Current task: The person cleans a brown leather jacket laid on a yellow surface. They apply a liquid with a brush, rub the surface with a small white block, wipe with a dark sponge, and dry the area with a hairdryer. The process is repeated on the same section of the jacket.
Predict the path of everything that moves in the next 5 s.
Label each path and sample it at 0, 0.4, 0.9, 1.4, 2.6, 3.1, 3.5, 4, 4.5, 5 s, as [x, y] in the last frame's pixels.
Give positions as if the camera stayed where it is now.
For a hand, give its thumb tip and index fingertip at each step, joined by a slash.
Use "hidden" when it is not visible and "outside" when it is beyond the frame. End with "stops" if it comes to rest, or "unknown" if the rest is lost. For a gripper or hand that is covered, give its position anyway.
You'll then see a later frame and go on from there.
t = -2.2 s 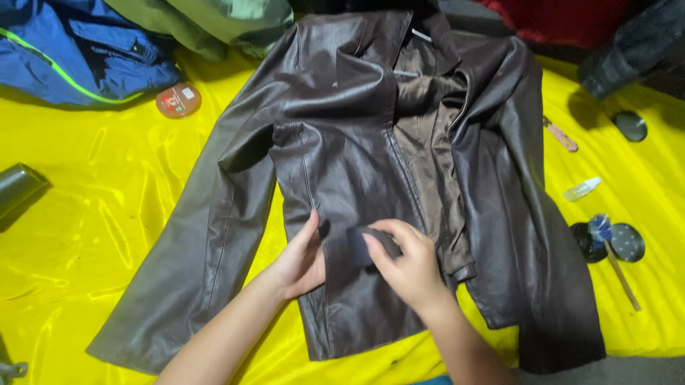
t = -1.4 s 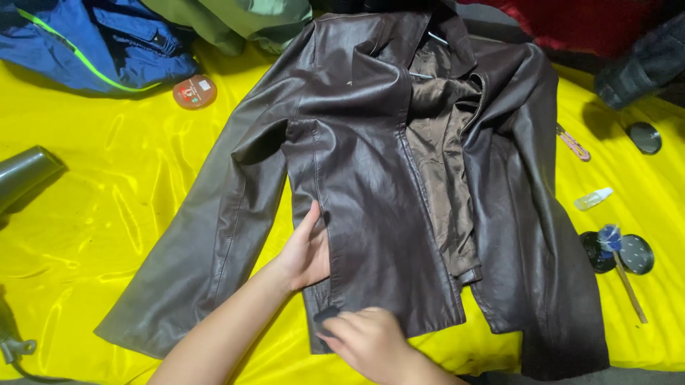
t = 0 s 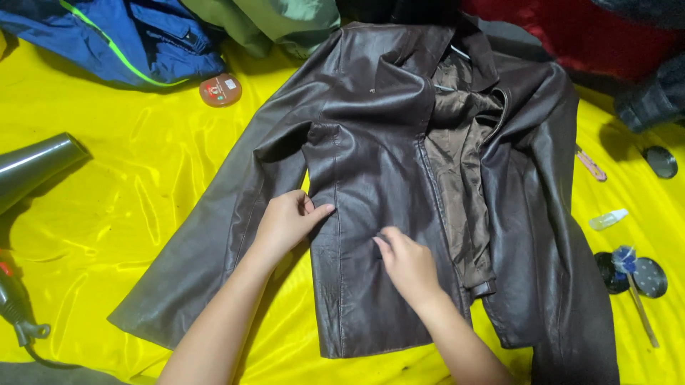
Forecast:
dark sponge: [382, 240] [365, 221] [439, 249] [469, 250] [444, 284] [447, 313] [418, 336] [478, 335] [372, 321] [443, 294]
left hand: [331, 206]/[314, 215] [353, 219]/[314, 218] [356, 223]/[315, 217] [354, 225]/[315, 219] [355, 220]/[315, 208] [354, 222]/[314, 216] stops
right hand: [377, 242]/[382, 234] [366, 228]/[371, 221] [438, 252]/[437, 240] [464, 255]/[474, 243] [431, 291]/[443, 264] [439, 317]/[438, 298] [404, 348]/[408, 322] [470, 336]/[469, 315] [362, 337]/[367, 315] [432, 297]/[436, 276]

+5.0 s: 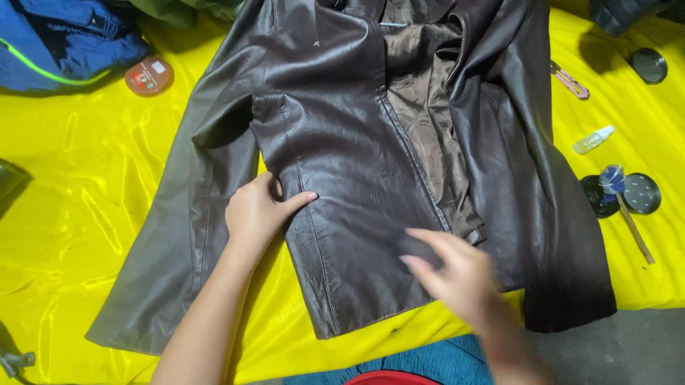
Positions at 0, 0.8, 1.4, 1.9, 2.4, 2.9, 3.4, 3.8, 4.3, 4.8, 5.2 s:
dark sponge: [417, 249] [398, 227] [653, 159] [644, 156] [635, 153] [628, 151] stops
black and gold hair dryer: [10, 182] [10, 182] [10, 182] [10, 182] outside [5, 266] [168, 297] [163, 292] [90, 263] [131, 249] [87, 256]
left hand: [316, 197]/[276, 200] [316, 197]/[274, 205] [199, 235]/[197, 224] outside outside [108, 313]/[104, 301] [204, 337]/[195, 312] [186, 334]/[177, 305] [160, 321]/[155, 287] [172, 306]/[149, 295] [99, 342]/[84, 332]
right hand: [409, 254]/[410, 232] [393, 232]/[394, 221] [636, 151]/[680, 157] unknown

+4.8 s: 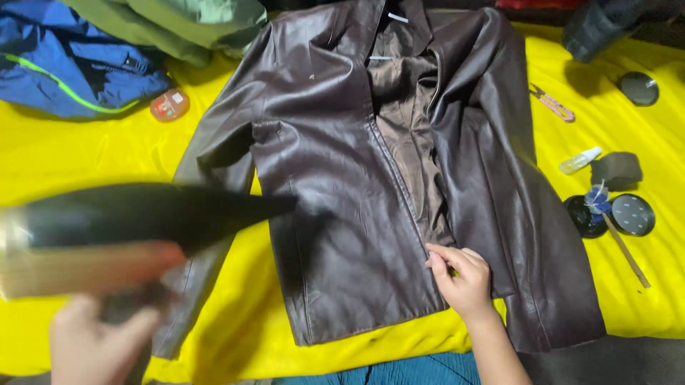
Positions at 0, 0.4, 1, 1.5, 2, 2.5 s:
black and gold hair dryer: [118, 237] [77, 241] [142, 294] [92, 271] [112, 260] [107, 252]
left hand: [164, 299]/[146, 289] [100, 326]/[89, 316] [82, 330]/[110, 317] [115, 334]/[107, 312] [135, 322]/[130, 317] [144, 311]/[141, 307]

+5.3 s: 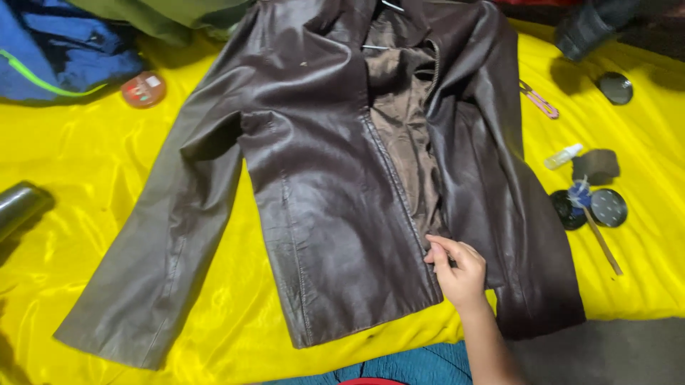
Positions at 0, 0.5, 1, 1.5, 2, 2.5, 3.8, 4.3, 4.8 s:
dark sponge: [595, 165] [595, 165] [595, 165] [595, 165] [596, 168] [459, 178] [396, 191] [352, 192] [389, 202]
right hand: [435, 243]/[428, 237] [380, 268]/[382, 254] [345, 285]/[351, 246] [597, 227]/[613, 220] [597, 165]/[638, 148] [461, 177]/[470, 159] [401, 186]/[397, 178] [347, 187]/[341, 183] [383, 197]/[384, 192]

